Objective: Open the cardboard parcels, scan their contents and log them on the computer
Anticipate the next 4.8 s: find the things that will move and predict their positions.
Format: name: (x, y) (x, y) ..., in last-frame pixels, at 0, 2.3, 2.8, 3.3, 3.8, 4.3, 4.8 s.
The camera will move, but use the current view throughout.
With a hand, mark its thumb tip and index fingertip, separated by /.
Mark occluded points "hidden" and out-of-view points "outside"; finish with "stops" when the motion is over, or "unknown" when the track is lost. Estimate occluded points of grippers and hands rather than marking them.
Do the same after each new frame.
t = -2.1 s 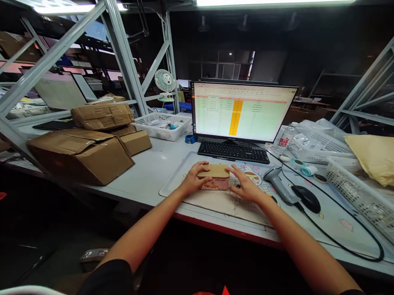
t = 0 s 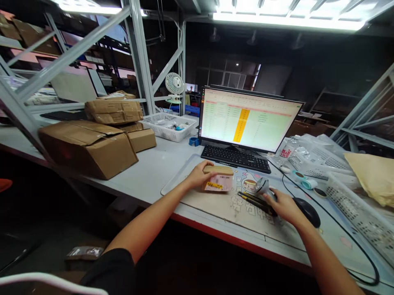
grey barcode scanner: (266, 189) hidden (262, 179) stops
left hand: (217, 173)/(213, 168) (215, 163)/(211, 157) (213, 160)/(210, 153) (218, 161)/(215, 153) stops

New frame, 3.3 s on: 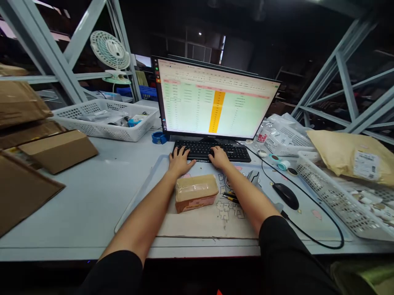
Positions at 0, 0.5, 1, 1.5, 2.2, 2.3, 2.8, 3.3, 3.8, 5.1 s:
right hand: (214, 152)/(214, 147) (214, 154)/(217, 148) (206, 151)/(208, 146) (209, 149)/(211, 146) (215, 149)/(219, 145) (218, 149)/(222, 145) (220, 148)/(225, 145) (209, 150)/(212, 145) (207, 150)/(209, 146) (209, 150)/(207, 148)

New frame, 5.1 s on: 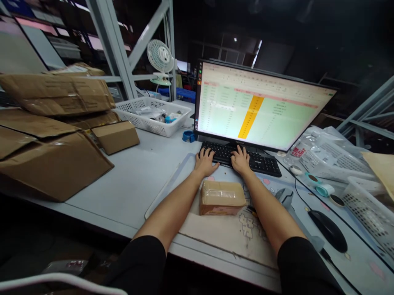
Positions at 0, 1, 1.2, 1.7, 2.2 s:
black computer mouse: (328, 230) (328, 225) (328, 226) (322, 223) (322, 223)
right hand: (232, 155)/(230, 153) (328, 227)/(328, 212) (323, 226)/(323, 211) (316, 223)/(314, 210) (315, 222)/(311, 210)

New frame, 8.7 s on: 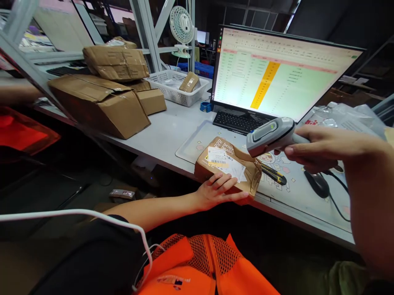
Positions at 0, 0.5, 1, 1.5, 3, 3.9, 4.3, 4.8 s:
brown cardboard box printed 'beauty': (227, 168) (208, 140) (212, 145) (212, 144) hidden (214, 148) (210, 142) (198, 134)
yellow and black utility knife: (272, 174) (272, 174) (272, 174) (272, 174) (283, 164) (254, 149) (259, 152) (235, 137)
left hand: (228, 191)/(247, 194) (219, 153)/(231, 124) (230, 153)/(234, 132) (228, 154)/(234, 133) unknown

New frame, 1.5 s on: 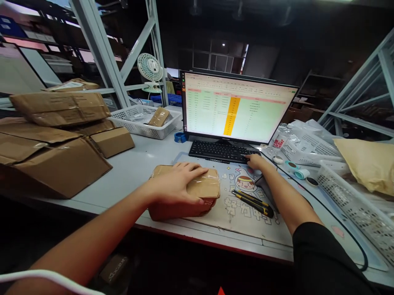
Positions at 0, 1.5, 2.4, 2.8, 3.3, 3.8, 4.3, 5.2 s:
brown cardboard box printed 'beauty': (185, 191) hidden (189, 191) (182, 188) (163, 186) (169, 192) (180, 189) (181, 188)
yellow and black utility knife: (254, 203) (266, 199) (233, 187) (239, 189) (208, 184) (199, 184) (214, 193) (211, 186)
right hand: (242, 161)/(245, 157) (246, 177)/(238, 176) (223, 189)/(220, 180) (232, 192)/(229, 177) (204, 185)/(198, 166) (206, 194)/(200, 173) (214, 194)/(198, 177) (225, 185)/(206, 181)

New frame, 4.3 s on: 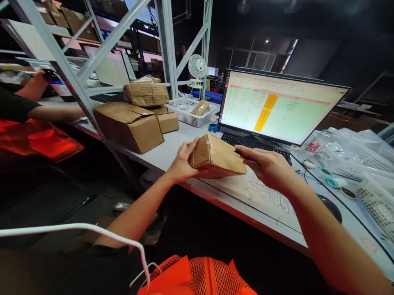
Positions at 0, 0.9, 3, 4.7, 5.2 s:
brown cardboard box printed 'beauty': (217, 157) (215, 160) (226, 168) (231, 156) (223, 153)
yellow and black utility knife: (246, 157) (240, 162) hidden (261, 181) (261, 181)
left hand: (208, 171)/(199, 136) (199, 171)/(194, 142) (226, 144)/(219, 148) (217, 161)/(213, 164) (211, 160)/(212, 162)
right hand: (244, 162)/(233, 149) (251, 165)/(234, 160) (220, 144)/(226, 154) (244, 136)/(240, 118) (248, 133)/(242, 114)

